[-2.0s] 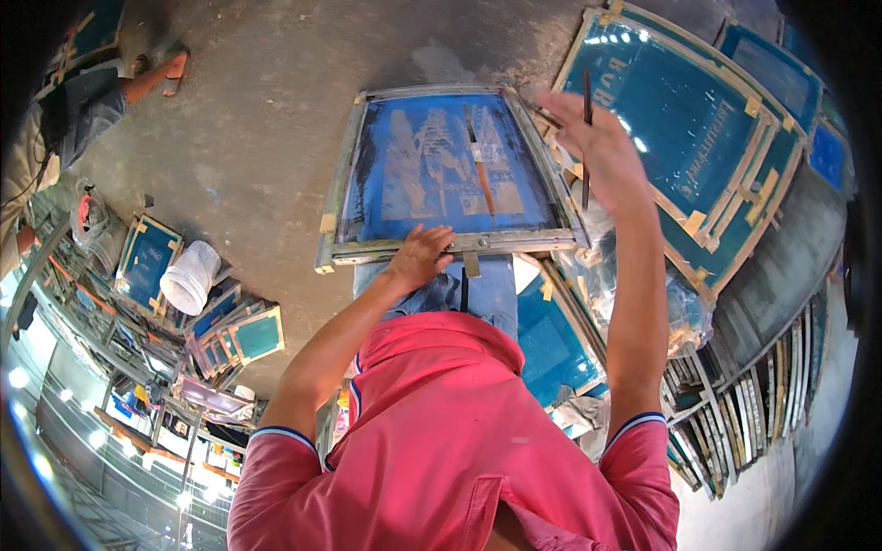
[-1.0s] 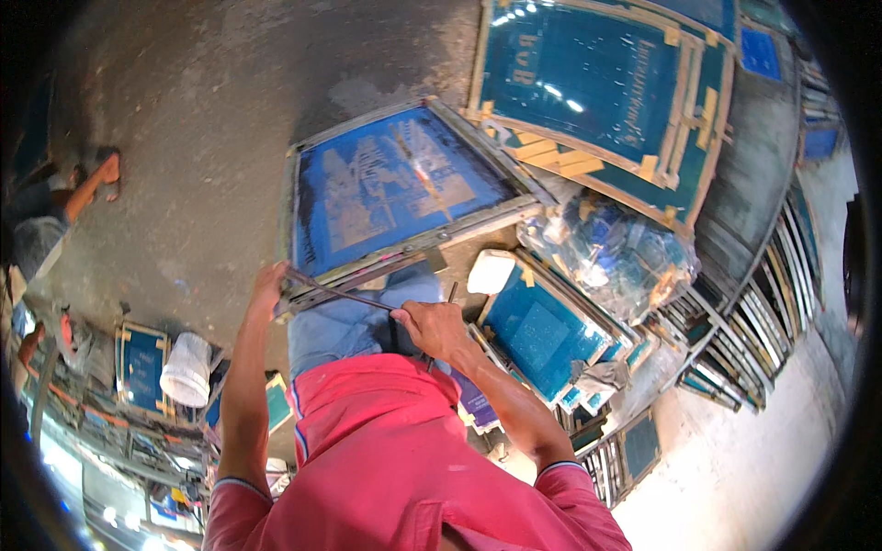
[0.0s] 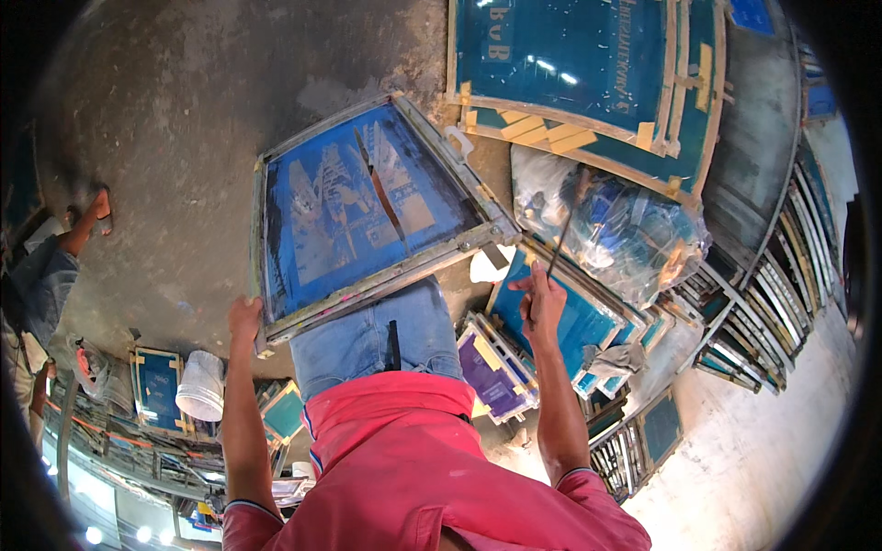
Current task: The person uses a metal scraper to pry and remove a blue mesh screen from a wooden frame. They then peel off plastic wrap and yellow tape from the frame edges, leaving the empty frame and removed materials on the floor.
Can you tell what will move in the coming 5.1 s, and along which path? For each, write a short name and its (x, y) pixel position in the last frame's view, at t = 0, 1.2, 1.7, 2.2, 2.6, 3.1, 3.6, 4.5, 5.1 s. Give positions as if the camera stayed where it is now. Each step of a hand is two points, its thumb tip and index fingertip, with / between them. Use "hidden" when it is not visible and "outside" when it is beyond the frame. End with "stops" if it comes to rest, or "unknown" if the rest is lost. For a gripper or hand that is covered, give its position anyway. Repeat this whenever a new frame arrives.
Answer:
blue mesh screen frame: (361, 207) (389, 196) (384, 195) (381, 198) (385, 195) (386, 190) (376, 189) (358, 213) (357, 216)
long T-handled metal tool: (562, 234) (455, 266) (454, 227) (476, 261) (512, 237) (556, 228) (541, 233) (483, 139) (467, 140)
small yellowish metal bracket: (495, 255) (462, 284) (462, 283) (437, 302) (474, 277) (473, 272) (517, 261) (467, 175) (467, 175)
small grey metal bracket: (459, 141) (477, 135) (471, 136) (468, 139) (468, 138) (470, 138) (464, 138) (460, 183) (461, 188)
left hand: (257, 299)/(249, 299) (424, 293)/(413, 263) (425, 293)/(414, 263) (430, 294)/(420, 266) (424, 294)/(414, 266) (419, 299)/(412, 262) (394, 303)/(396, 262) (390, 334)/(410, 290) (393, 336)/(413, 294)
right hand: (538, 264)/(523, 283) (462, 300)/(470, 318) (459, 276)/(461, 284) (443, 301)/(443, 305) (472, 271)/(467, 277) (502, 261)/(492, 259) (531, 250)/(522, 257) (527, 125)/(522, 131) (481, 112)/(486, 120)

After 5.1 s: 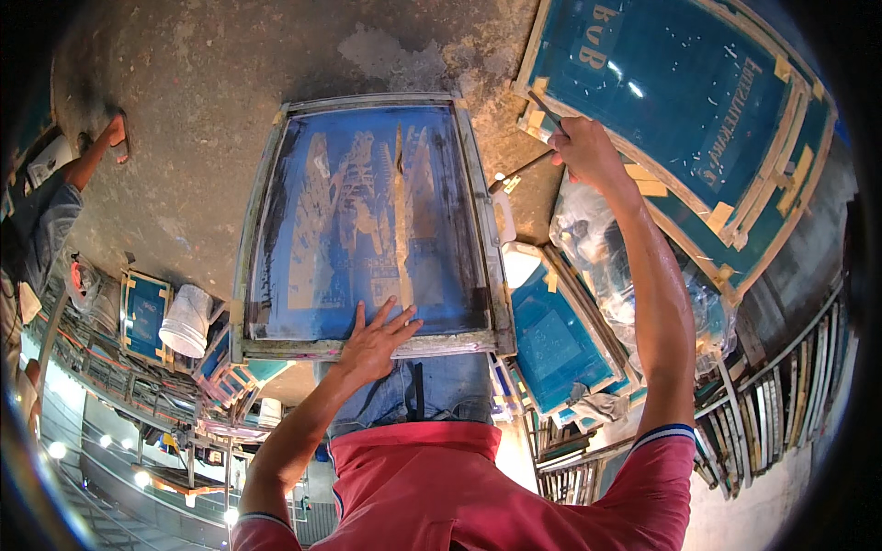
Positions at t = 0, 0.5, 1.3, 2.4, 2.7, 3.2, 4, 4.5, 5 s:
long T-handled metal tool: (528, 165) (514, 162) (509, 156) (502, 139) (548, 118) (518, 107) (468, 83) (446, 123) (502, 279)
small grey metal bracket: (503, 215) (503, 215) (503, 215) (503, 215) (503, 215) (503, 215) (503, 215) (513, 252) (522, 289)
right hand: (555, 136)/(557, 147) (533, 133)/(536, 139) (484, 137)/(506, 128) (508, 166)/(493, 155) (526, 134)/(524, 122) (551, 101)/(551, 100) (487, 84)/(491, 82) (466, 118)/(465, 119) (522, 270)/(522, 267)

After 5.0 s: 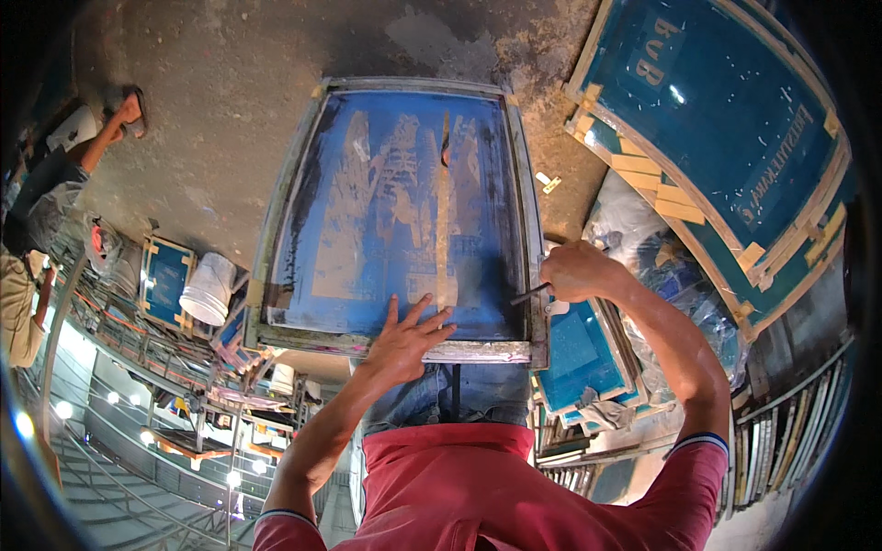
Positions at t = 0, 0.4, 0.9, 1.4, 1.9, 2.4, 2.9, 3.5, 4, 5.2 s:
blue mesh screen frame: (407, 209) (409, 199) (415, 206) (421, 203) (433, 206) (441, 199) (442, 171) (425, 29) (399, 26) (389, 40)
long T-handled metal tool: (537, 291) (571, 337) (574, 389) (563, 447) (592, 261) (594, 255) hidden hidden (567, 206) (567, 206)
small grey metal bracket: (555, 303) (574, 330) (583, 351) (573, 410) (580, 240) (552, 208) stops
left hand: (416, 355)/(451, 328) (427, 348)/(464, 318) (430, 345)/(469, 313) (429, 344)/(465, 310) (422, 346)/(456, 312) (407, 337)/(440, 292) (376, 283)/(401, 246) (366, 7)/outside (364, 2)/outside outside
right hand: (558, 285)/(558, 281) (570, 325)/(571, 316) (586, 392)/(587, 387) (581, 431)/(581, 427) (593, 280)/(589, 282) (601, 272)/(595, 269) (546, 262)/(561, 255) (713, 76)/(675, 62) (481, 45)/(481, 38) outside

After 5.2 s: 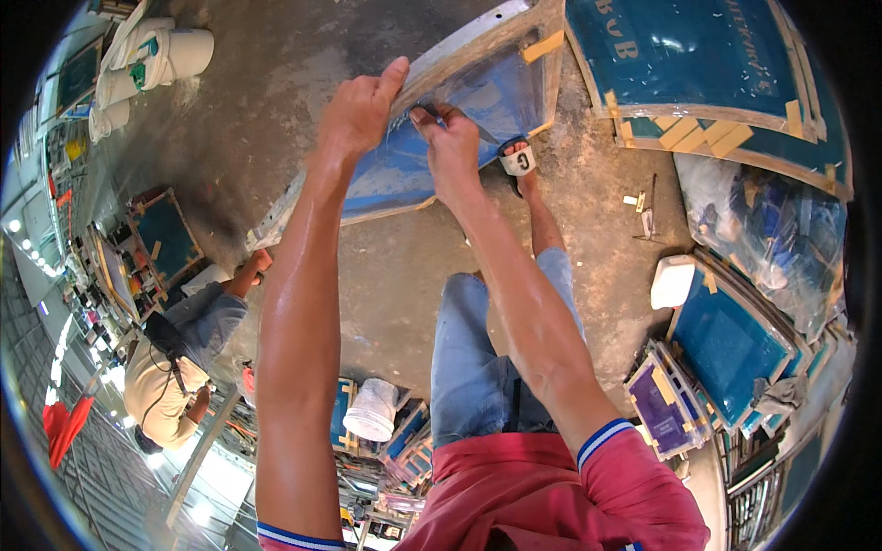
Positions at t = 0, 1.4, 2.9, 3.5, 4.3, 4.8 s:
blue mesh screen frame: (427, 138) (438, 139) (430, 128) (435, 131) (455, 141) (461, 148)
left hand: (399, 60)/(388, 98) (389, 56)/(372, 77) (321, 62)/(302, 62) (323, 68)/(311, 68) (400, 74)/(372, 107) (438, 104)/(411, 111)
right hand: (413, 112)/(414, 111) (403, 77)/(397, 87) (386, 106)/(386, 116) (389, 113)/(390, 124) (409, 135)/(410, 107) (415, 146)/(428, 127)

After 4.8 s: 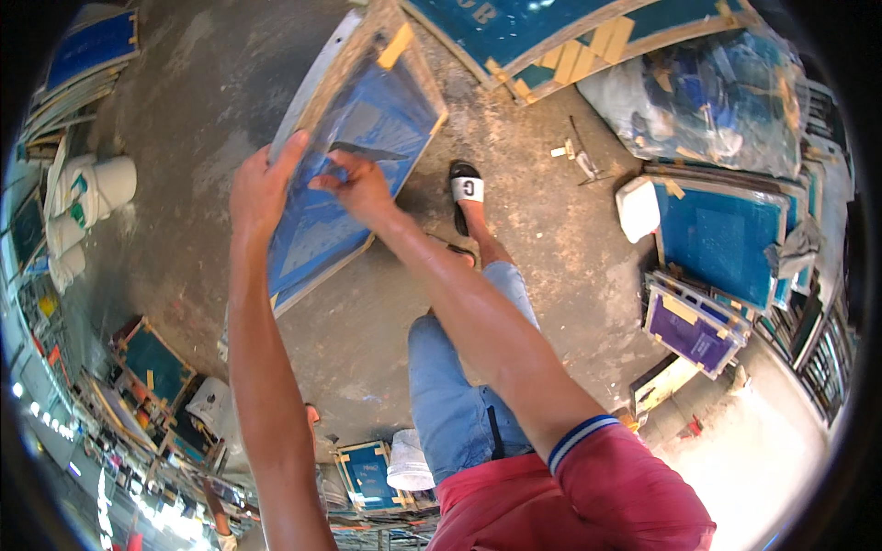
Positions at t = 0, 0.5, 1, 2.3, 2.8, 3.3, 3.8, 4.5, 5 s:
blue mesh screen frame: (345, 165) (330, 164) (304, 163) (295, 151) (294, 162) (293, 158) (298, 156) stops
left hand: (300, 133)/(293, 153) (262, 121)/(273, 147) (264, 114)/(270, 155) (261, 106)/(260, 155) (273, 119)/(268, 141) (238, 96)/(271, 129) (245, 97)/(251, 142) stops
right hand: (312, 185)/(319, 163) (294, 147)/(298, 142) (303, 135)/(298, 131) (312, 107)/(315, 137) (312, 115)/(325, 132) (287, 142)/(289, 122) (260, 140)/(276, 140) (276, 168)/(288, 143) (265, 156)/(283, 163)

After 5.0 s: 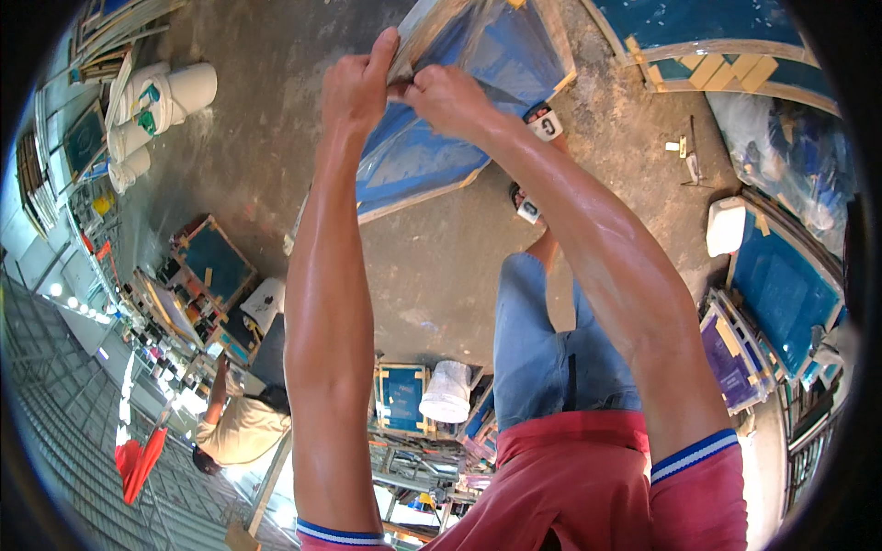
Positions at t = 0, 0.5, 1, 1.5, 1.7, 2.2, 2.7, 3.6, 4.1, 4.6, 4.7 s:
blue mesh screen frame: (448, 103) (452, 130) (469, 138) (455, 122) (451, 120) (428, 90) (417, 64) (384, 71) stops
left hand: (394, 32)/(385, 79) (415, 38)/(392, 78) (459, 63)/(440, 99) (408, 28)/(378, 69) (408, 26)/(377, 69) (361, 24)/(356, 65) (320, 20)/(339, 58) (336, 10)/(344, 57) stops
right hand: (403, 94)/(419, 102) (426, 101)/(432, 105) (442, 119)/(448, 110) (429, 97)/(426, 95) (430, 99)/(428, 95) (469, 60)/(459, 47) (363, 50)/(374, 37) (358, 42)/(360, 36) (355, 47)/(370, 44) (352, 51)/(360, 51) (351, 50)/(357, 47)

